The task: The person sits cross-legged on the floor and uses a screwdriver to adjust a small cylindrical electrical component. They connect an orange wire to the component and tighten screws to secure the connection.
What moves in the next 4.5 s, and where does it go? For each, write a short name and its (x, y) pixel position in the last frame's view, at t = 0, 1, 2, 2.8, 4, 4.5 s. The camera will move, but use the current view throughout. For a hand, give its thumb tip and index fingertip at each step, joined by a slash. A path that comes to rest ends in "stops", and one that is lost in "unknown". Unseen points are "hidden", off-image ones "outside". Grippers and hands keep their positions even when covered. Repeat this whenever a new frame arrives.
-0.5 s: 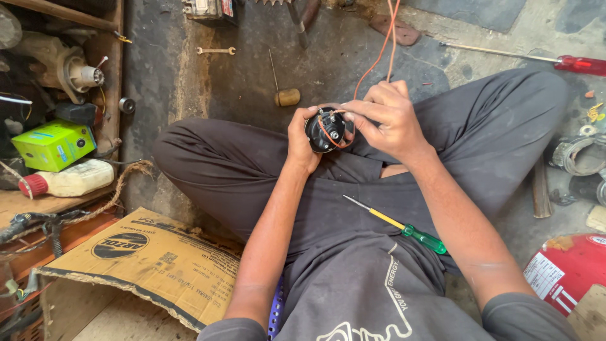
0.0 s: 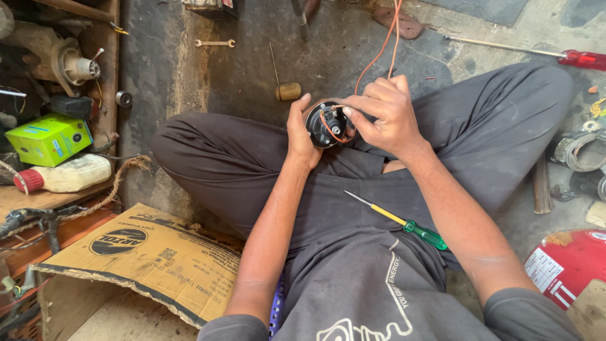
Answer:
black round electrical component: (327, 125) (329, 126) (325, 127) (328, 135) (331, 138) (334, 140)
green and yellow screwdriver: (397, 220) (397, 220) (396, 209) (368, 203) stops
orange wire: (379, 55) (377, 57) (352, 69) (344, 80) (341, 85) (343, 89)
left hand: (304, 95)/(343, 105) (304, 95)/(341, 107) (317, 106)/(341, 101) (320, 119)/(342, 110) (325, 123)/(346, 116) (332, 124)/(349, 122)
right hand: (346, 112)/(346, 105) (345, 113)/(345, 105) (413, 252)/(410, 228) (387, 222)/(375, 206) (388, 215)/(370, 209) (384, 216)/(370, 209)

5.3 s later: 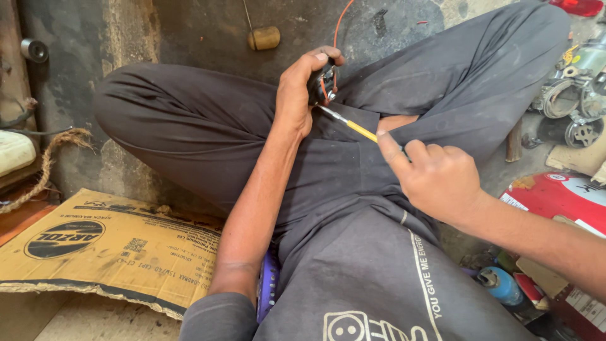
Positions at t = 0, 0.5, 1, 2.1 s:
black round electrical component: (323, 83) (317, 77) (307, 68) (317, 69)
green and yellow screwdriver: (370, 135) (383, 165) stops
orange wire: (341, 17) outside outside outside
left hand: (317, 59)/(336, 54) (305, 52)/(327, 46) (284, 41)/(320, 34) (296, 40)/(332, 43)
right hand: (396, 160)/(382, 135) (402, 171)/(400, 158) outside (342, 44)/(344, 37)

